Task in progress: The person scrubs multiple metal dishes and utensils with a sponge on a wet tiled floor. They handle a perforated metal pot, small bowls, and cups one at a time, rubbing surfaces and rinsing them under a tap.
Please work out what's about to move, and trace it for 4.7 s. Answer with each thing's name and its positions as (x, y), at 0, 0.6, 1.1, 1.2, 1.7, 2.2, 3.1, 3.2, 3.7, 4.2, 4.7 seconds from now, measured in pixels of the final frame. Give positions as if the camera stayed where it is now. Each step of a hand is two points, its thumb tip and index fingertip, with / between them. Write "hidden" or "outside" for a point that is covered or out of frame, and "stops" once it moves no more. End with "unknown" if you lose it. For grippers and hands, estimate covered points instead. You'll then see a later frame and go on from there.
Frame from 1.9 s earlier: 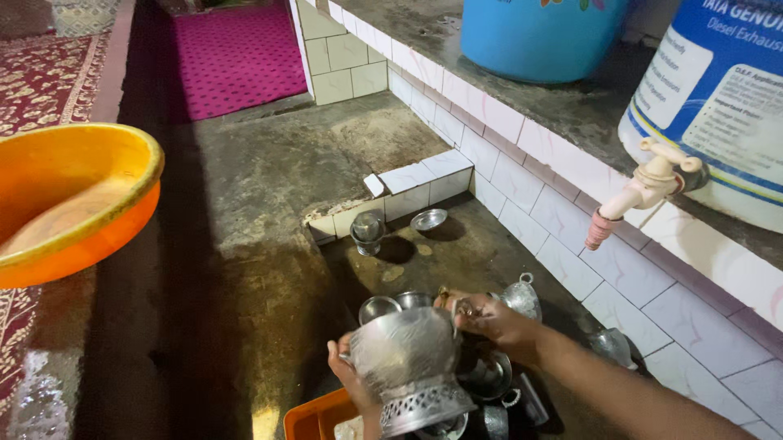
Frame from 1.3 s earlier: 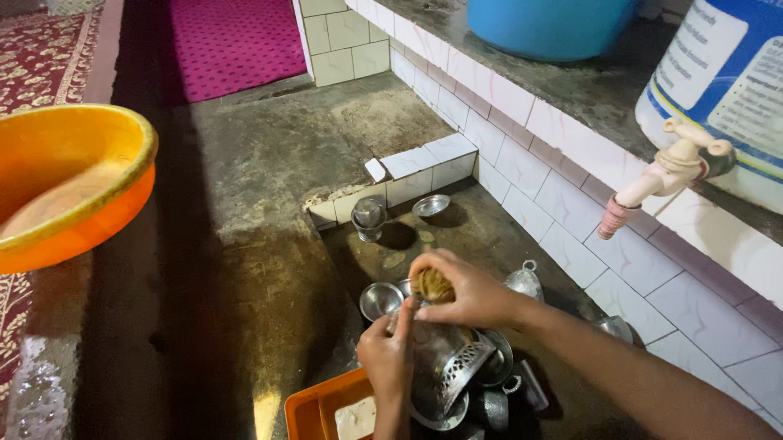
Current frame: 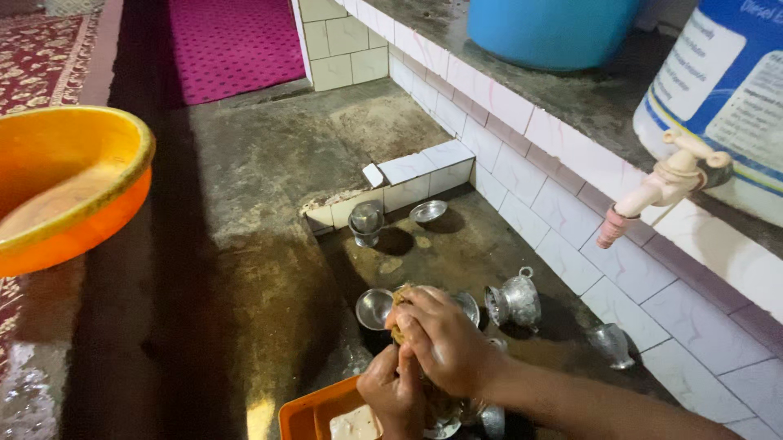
two-handled metal pot with perforated base: (443, 385) (437, 361) (433, 356) (429, 360) (421, 359) (434, 377) (428, 354) (425, 357) (455, 363) (425, 336) (431, 332)
brown scrubbing pad: (401, 313) (451, 283) (440, 308) (429, 325) (397, 296) (411, 353) (427, 329) (429, 327) (437, 316) (414, 284) (456, 296)
left hand: (411, 340)/(407, 369) (390, 333)/(404, 357) (388, 335)/(400, 362) (383, 337)/(402, 355) (386, 337)/(399, 356) (401, 336)/(412, 354) (326, 357)/(366, 361) (321, 340)/(361, 348) (431, 320)/(426, 334) (397, 329)/(416, 337) (374, 326)/(398, 340)
right hand: (416, 324)/(407, 325) (460, 248)/(459, 254) (427, 327)/(422, 285) (420, 346)/(408, 310) (420, 322)/(406, 296) (406, 335)/(401, 340) (472, 292)/(443, 306) (472, 307)/(444, 308) (438, 339)/(427, 309) (432, 321)/(426, 289) (448, 273)/(441, 284)

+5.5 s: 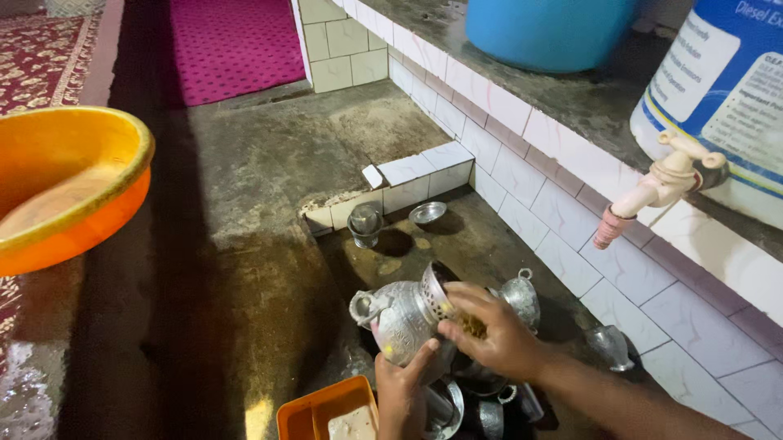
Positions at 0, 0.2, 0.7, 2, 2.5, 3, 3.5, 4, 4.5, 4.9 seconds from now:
two-handled metal pot with perforated base: (410, 318) (404, 309) (420, 319) (430, 319) (414, 294) (435, 312) (435, 340) (460, 335) (435, 326) (410, 322)
brown scrubbing pad: (467, 321) (465, 317) (472, 306) (487, 296) (454, 293) (443, 336) (452, 343) (505, 307) (498, 263) (465, 315)
left hand: (431, 345)/(426, 327) (419, 341)/(420, 326) (425, 330)/(413, 318) (386, 320)/(367, 307) (423, 322)/(418, 316) (428, 350)/(385, 284) (471, 371)/(390, 297) (485, 384)/(415, 303) (443, 368)/(369, 302) (374, 354)/(397, 319)
right hand: (442, 335)/(444, 297) (443, 342)/(452, 323) (463, 314)/(465, 286) (466, 314)/(464, 293) (451, 292)/(448, 281) (448, 347)/(434, 334) (445, 329)/(427, 296) (458, 310)/(454, 288) (471, 270)/(466, 265) (444, 312)/(435, 288)

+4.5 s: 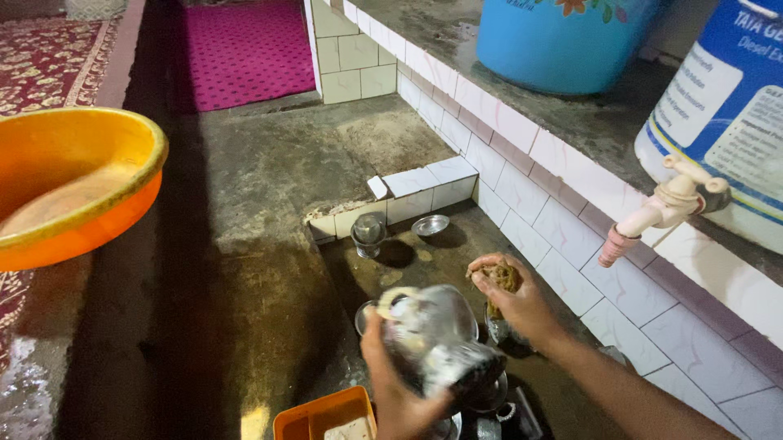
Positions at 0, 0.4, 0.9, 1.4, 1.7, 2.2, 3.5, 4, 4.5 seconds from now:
two-handled metal pot with perforated base: (438, 336) (412, 332) (414, 344) (420, 360) (429, 368) (415, 358) (441, 375) (430, 371) (433, 372)
brown scrubbing pad: (502, 279) (469, 327) (471, 349) (485, 340) (475, 333) (464, 338) (477, 349) (472, 361) (452, 365)
left hand: (444, 378)/(374, 309) (376, 362)/(399, 328) (377, 363)/(394, 333) (376, 370)/(397, 324) (390, 376)/(401, 320) (379, 367)/(396, 322) (413, 410)/(398, 324) (396, 405)/(397, 314) (387, 403)/(381, 317)
right hand: (475, 284)/(470, 279) (448, 323)/(441, 298) (452, 340)/(436, 315) (467, 346)/(448, 327) (456, 341)/(436, 322) (456, 354)/(440, 331) (463, 355)/(446, 339) (469, 387)/(447, 365) (450, 394)/(430, 376)

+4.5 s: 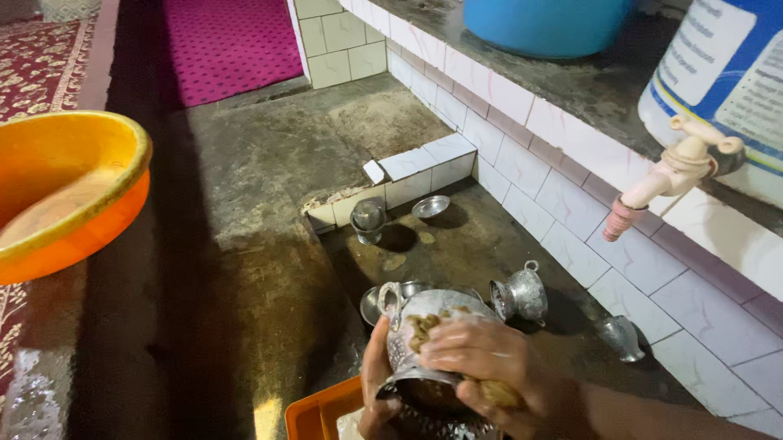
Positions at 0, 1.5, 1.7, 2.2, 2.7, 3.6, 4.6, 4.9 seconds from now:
two-handled metal pot with perforated base: (438, 361) (429, 344) (446, 339) (442, 350) (448, 346) (469, 369) (420, 352) (420, 350)
brown scrubbing pad: (455, 354) (451, 351) hidden hidden hidden (485, 300) (417, 304) (390, 346)
left hand: (393, 396)/(383, 308) (409, 351)/(391, 322) (416, 353)/(397, 326) (426, 360)/(406, 334) (414, 361)/(397, 338) (437, 330)/(443, 351) (363, 349)/(384, 359) (357, 348)/(378, 348)
right hand: (455, 385)/(434, 367) (441, 374)/(443, 349) (458, 374)/(447, 360) (459, 352)/(442, 330) (465, 409)/(458, 386) (484, 298)/(479, 302) (410, 294)/(399, 276) (402, 361)/(377, 322)

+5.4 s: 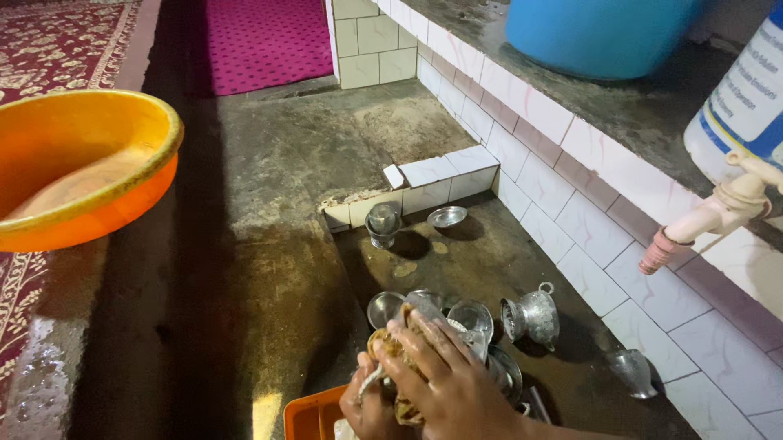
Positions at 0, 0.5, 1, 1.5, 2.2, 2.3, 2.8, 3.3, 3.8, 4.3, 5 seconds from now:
two-handled metal pot with perforated base: (428, 367) (425, 383) (421, 373) (431, 374) (432, 375) (433, 381) (417, 337) (414, 331) (433, 332) (424, 335) (401, 328)
brown scrubbing pad: (398, 361) (409, 366) (410, 308) (413, 299) (372, 325) (370, 343) (391, 356) (410, 368) (433, 366) (474, 357) (439, 317)
left hand: (359, 363)/(386, 356) (357, 357)/(386, 359) (360, 376)/(363, 350) (348, 378)/(378, 380) (363, 372)/(375, 364) (368, 371)/(384, 363) (350, 353)/(382, 326) (384, 371)/(407, 350) (396, 375)/(412, 351) (376, 371)/(397, 339) (363, 353)/(382, 327)
right hand: (394, 392)/(379, 343) (442, 367)/(376, 343) (414, 343)/(390, 305) (432, 293)/(421, 294) (397, 374)/(374, 334) (388, 388)/(365, 352) (478, 313)/(462, 311) (423, 382)/(421, 353) (451, 405)/(440, 382) (462, 372)/(460, 363) (427, 319)/(430, 307)

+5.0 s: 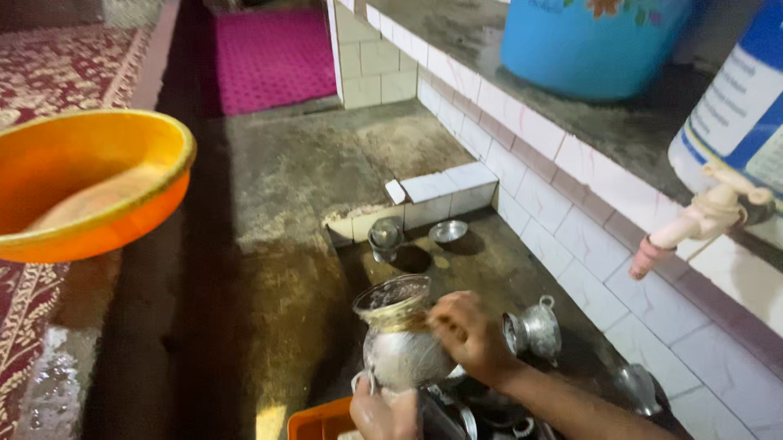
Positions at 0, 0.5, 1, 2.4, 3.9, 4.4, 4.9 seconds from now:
two-handled metal pot with perforated base: (404, 336) (398, 325) (420, 330) (401, 365) (432, 383) (432, 383) (424, 388)
brown scrubbing pad: (440, 323) (446, 285) hidden (441, 361) (442, 341) (443, 344) (462, 389)
left hand: (366, 361)/(385, 336) (363, 365)/(377, 335) (362, 361)/(376, 332) (352, 379)/(370, 354) (375, 382)/(388, 384) (361, 382)/(379, 392) (367, 380)/(380, 378)
right hand: (429, 325)/(432, 313) (431, 290)/(427, 277) (445, 290)/(436, 269) (439, 382)/(422, 357) (422, 316)/(402, 310) (428, 312)/(410, 313) (415, 329)/(404, 320)

